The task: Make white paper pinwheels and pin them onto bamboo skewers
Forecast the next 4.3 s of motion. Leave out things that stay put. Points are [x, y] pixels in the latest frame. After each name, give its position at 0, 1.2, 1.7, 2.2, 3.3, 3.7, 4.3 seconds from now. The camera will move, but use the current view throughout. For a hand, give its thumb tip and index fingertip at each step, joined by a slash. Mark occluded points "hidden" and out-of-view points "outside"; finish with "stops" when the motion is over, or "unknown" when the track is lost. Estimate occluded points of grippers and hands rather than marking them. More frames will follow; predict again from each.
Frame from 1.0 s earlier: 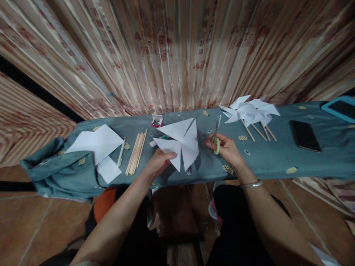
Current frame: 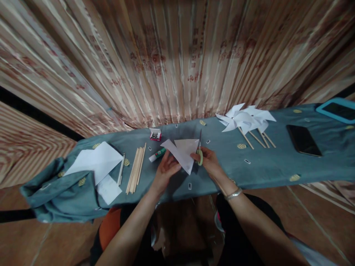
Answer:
white paper square with diagonal slits: [183, 153] [164, 142] [165, 143] [168, 143] [168, 142] [169, 143] [172, 145]
green-handled scissors: [200, 151] [186, 180] [186, 180] [186, 178] [184, 178] [184, 177] [185, 175]
left hand: [180, 164]/[174, 150] [169, 153]/[163, 147] [170, 154]/[166, 148] [172, 155]/[169, 152] [171, 155]/[168, 153] [173, 156]/[170, 155] [175, 159]/[173, 157]
right hand: [190, 155]/[193, 152] [178, 184]/[179, 187] [177, 185]/[179, 186] [177, 183]/[178, 185] [176, 185]/[178, 183] [176, 183]/[178, 182] [176, 181]/[178, 180]

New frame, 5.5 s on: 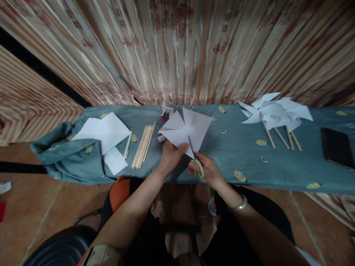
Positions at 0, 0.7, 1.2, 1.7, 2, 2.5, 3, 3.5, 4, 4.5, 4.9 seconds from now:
white paper square with diagonal slits: [187, 129] [187, 131] [187, 132] [187, 132] [182, 130] [188, 135] [197, 145] [195, 147] [194, 147] [192, 146] [193, 143]
green-handled scissors: [196, 160] [196, 160] [196, 160] [196, 160] [197, 167] [230, 158] [232, 149] [233, 146] [236, 151] stops
left hand: [189, 145]/[185, 143] [190, 147]/[185, 144] [190, 148]/[185, 144] [190, 148]/[185, 144] [186, 145]/[181, 140] [192, 149]/[187, 141] [197, 162]/[191, 148] [174, 161]/[170, 150] [181, 166]/[182, 152] [170, 154]/[172, 142] [163, 139]/[164, 133]
right hand: [187, 163]/[189, 159] [187, 163]/[191, 165] [186, 163]/[191, 166] [186, 164]/[191, 166] [187, 171]/[190, 170] [225, 163]/[231, 157] [234, 156]/[238, 151] [235, 147]/[234, 143] [194, 156]/[192, 148] [195, 153]/[198, 144] [190, 152]/[190, 144]

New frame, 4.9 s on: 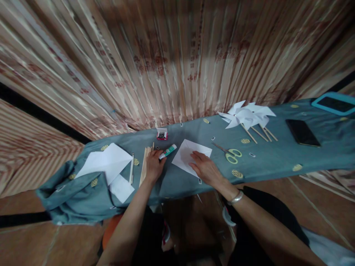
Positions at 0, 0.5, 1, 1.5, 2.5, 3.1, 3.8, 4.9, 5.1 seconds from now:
green and white glue stick: [169, 151] [191, 163] [203, 152] [202, 150] [188, 154] [188, 156] [193, 154] [202, 146] [199, 148]
white glue stick cap: [161, 157] [184, 170] [169, 161] stops
left hand: [164, 157]/[164, 151] [190, 172]/[191, 167] [170, 163]/[174, 156] [177, 160]/[182, 152] [192, 162]/[190, 156] [192, 163]/[190, 157] [195, 164]/[189, 151] [195, 171]/[195, 160] [200, 178]/[199, 163]
right hand: [191, 163]/[189, 156] [192, 165]/[189, 162] [208, 149]/[208, 152] [210, 148]/[208, 152] [201, 153]/[197, 154] [204, 152]/[200, 158] [201, 154]/[203, 157] [203, 151]/[204, 152] [199, 155]/[200, 154]

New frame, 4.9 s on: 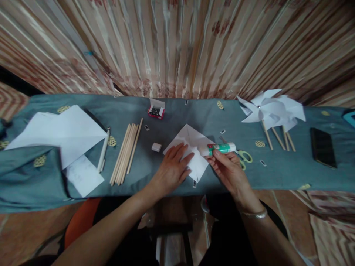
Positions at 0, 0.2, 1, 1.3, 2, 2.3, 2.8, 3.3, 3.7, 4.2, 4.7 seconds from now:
green and white glue stick: [220, 149] [212, 149] [206, 145] [204, 141] [200, 142] [198, 144] [198, 148] [203, 146] [201, 143] [204, 144] [204, 147]
left hand: [190, 170]/[193, 155] [193, 179]/[196, 161] stops
right hand: [212, 151]/[210, 150] [202, 153]/[202, 151] [195, 148]/[201, 150] [193, 146]/[199, 147] [189, 146]/[196, 149] [189, 149]/[194, 150] [190, 153]/[193, 152] [193, 150]/[196, 147] [193, 148]/[196, 148] [195, 149]/[200, 150] [195, 152]/[198, 151]

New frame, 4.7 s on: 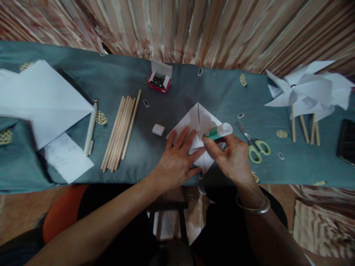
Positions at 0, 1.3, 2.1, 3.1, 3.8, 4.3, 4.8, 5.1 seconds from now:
green and white glue stick: [217, 133] [243, 121] [220, 140] [207, 145] [160, 123] [158, 124] stops
white glue stick cap: [158, 129] [158, 129] [167, 136] [183, 144] [144, 130] stops
left hand: [201, 170]/[206, 149] [202, 171]/[207, 146] [169, 141]/[173, 130] [184, 150]/[190, 138] [159, 134]/[157, 119] [191, 163]/[195, 159] [194, 163]/[196, 159] [198, 165]/[200, 163]
right hand: [205, 138]/[209, 138] [239, 117]/[231, 121] [226, 142]/[219, 135] [212, 151]/[208, 142] [220, 150]/[212, 146] [218, 158]/[208, 153] [219, 159]/[207, 154] [219, 164]/[211, 157]

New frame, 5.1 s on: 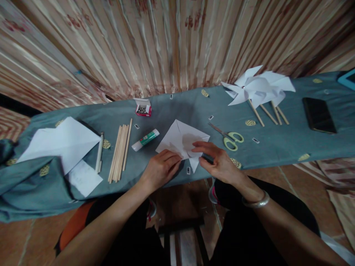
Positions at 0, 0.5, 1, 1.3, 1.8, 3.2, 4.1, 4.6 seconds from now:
left hand: [180, 162]/[184, 161] [183, 166]/[186, 160] [181, 163]/[185, 160] [180, 162]/[184, 159] [180, 160]/[184, 158] [181, 162]/[185, 156] [182, 161]/[184, 157] [172, 154]/[179, 151]
right hand: [199, 159]/[191, 154] [190, 159]/[189, 161] [189, 156]/[188, 157] [190, 156]/[190, 156] [192, 155]/[189, 154] [191, 157]/[180, 150] [200, 144]/[193, 133] [208, 148]/[206, 143]

